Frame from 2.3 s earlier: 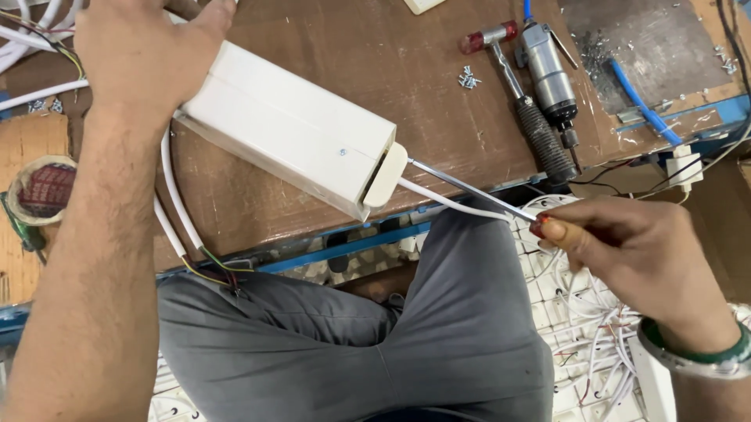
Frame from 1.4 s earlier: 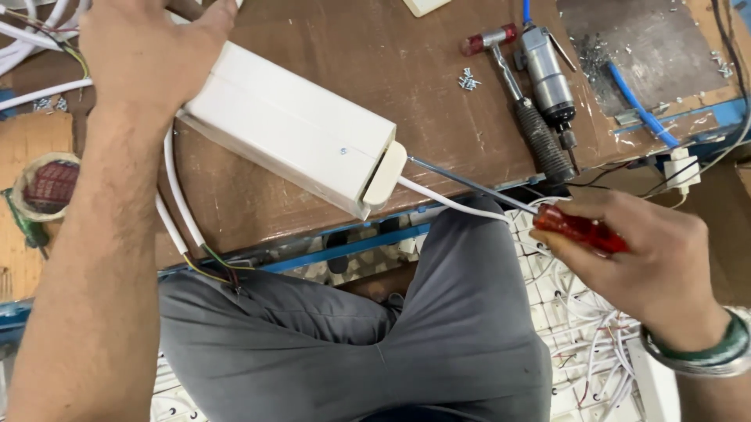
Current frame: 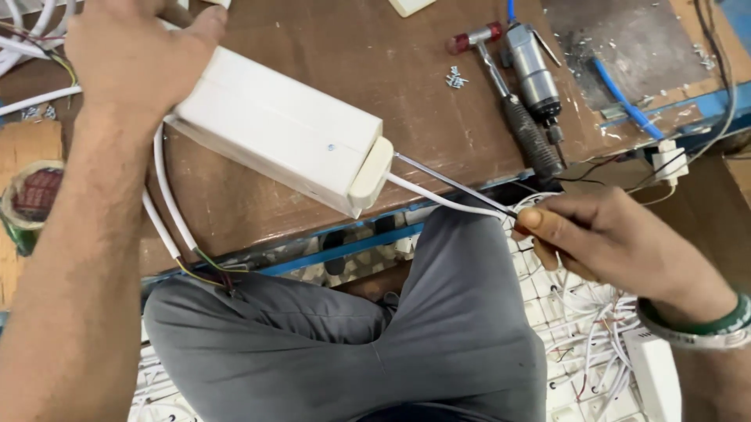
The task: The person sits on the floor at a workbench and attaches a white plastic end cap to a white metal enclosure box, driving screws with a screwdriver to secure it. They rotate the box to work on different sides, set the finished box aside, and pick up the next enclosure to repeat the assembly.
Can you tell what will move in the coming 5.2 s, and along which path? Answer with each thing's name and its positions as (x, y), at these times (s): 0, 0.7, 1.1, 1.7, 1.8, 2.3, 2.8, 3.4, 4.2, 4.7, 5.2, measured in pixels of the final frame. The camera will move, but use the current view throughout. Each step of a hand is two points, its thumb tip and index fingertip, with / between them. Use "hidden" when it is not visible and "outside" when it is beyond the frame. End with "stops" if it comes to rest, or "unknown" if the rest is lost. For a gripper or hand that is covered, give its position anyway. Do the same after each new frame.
white metal enclosure box with end cap and cable: (264, 123) (272, 124) (270, 124) (271, 122) (268, 124) (275, 118) (303, 115) (322, 108) (300, 102) (293, 100) (293, 100)
red-handled screwdriver: (502, 209) (511, 199) (507, 207) (509, 205) (510, 203) (544, 189) (480, 179) (476, 207) (477, 54) (474, 54) (471, 62)
left hand: (210, 25)/(180, 10) (212, 26)/(181, 8) (209, 28)/(182, 15) (211, 25)/(182, 20) (208, 28)/(177, 22) (206, 27)/(186, 10) (345, 26)/(329, 26) (383, 46)/(351, 54) (345, 145)/(334, 110) stops
right hand: (540, 231)/(543, 239) (520, 236)/(535, 207) (527, 235)/(521, 223) (536, 232)/(532, 215) (528, 237)/(537, 203) (550, 237)/(559, 215) (443, 214)/(457, 202) (446, 248)/(459, 244) (475, 86)/(479, 79) (477, 91)/(483, 89) (473, 84)/(487, 91)

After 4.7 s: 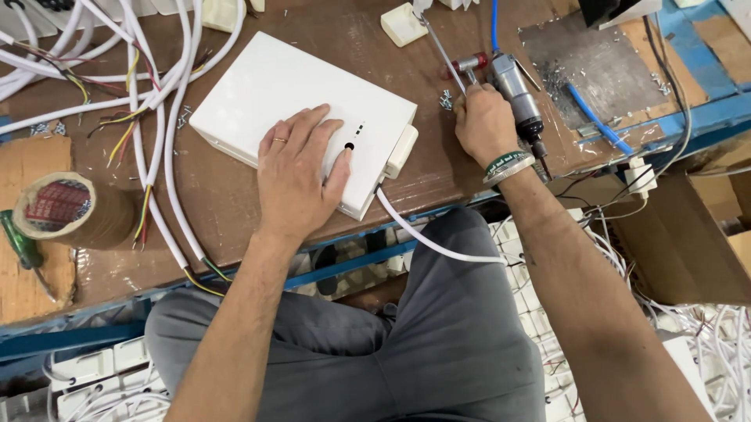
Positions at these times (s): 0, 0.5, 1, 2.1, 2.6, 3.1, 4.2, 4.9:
red-handled screwdriver: (455, 77) (449, 87) (448, 87) (450, 107) (453, 108) (446, 105) (450, 105) (443, 102)
left hand: (345, 158)/(336, 125) (343, 157)/(331, 126) (344, 160)/(329, 127) (337, 172)/(320, 137) (332, 190)/(321, 167) (322, 187)/(318, 177) (324, 195)/(326, 185) (327, 241)/(308, 212)
right hand: (460, 110)/(465, 109) (456, 104)/(468, 110) (455, 106)/(468, 107) (453, 129)/(474, 129) (456, 127)/(474, 126) (458, 127)/(475, 118) (460, 123)/(473, 107) (454, 128)/(476, 104)

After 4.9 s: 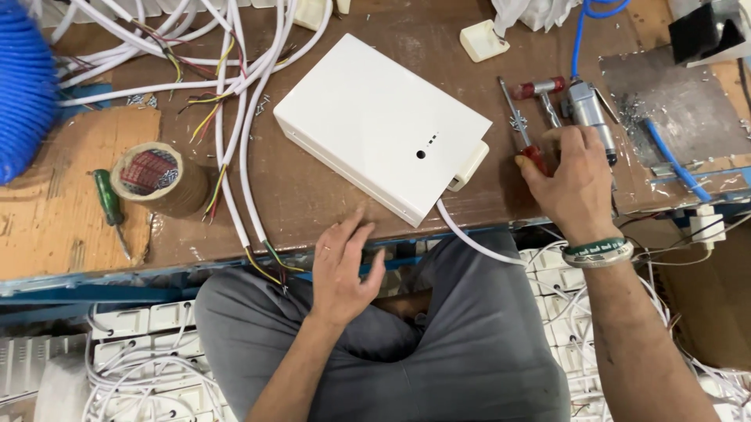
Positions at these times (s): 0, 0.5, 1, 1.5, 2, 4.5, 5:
white metal enclosure box with end cap and cable: (383, 128) (383, 128) (383, 116) (389, 121) (389, 128) (420, 153) (420, 153)
red-handled screwdriver: (526, 141) (565, 130) stops
left hand: (378, 255)/(367, 224) (381, 243)/(365, 213) (338, 172)/(318, 155) (347, 176)/(328, 158) (346, 188)/(328, 168) (391, 225)/(385, 223) (390, 228)/(382, 223)
right hand: (521, 161)/(549, 140) (494, 153)/(517, 127) (451, 112)/(467, 89) (450, 112)/(465, 100) (451, 114)/(468, 101) unknown

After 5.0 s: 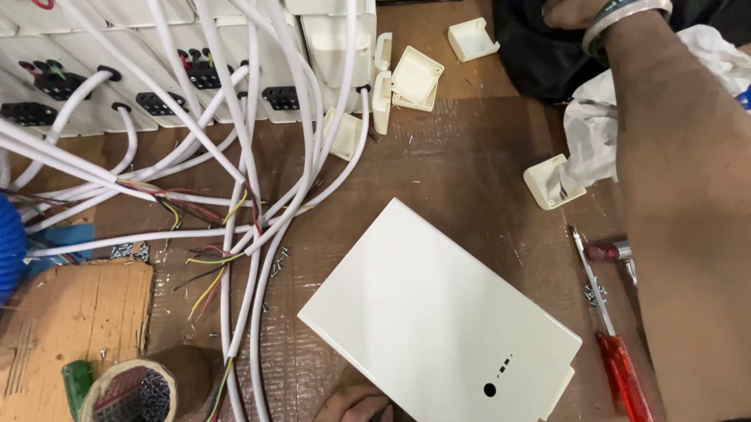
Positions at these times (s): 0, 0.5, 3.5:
left hand: (392, 401)/(382, 397) (392, 398)/(383, 395) outside

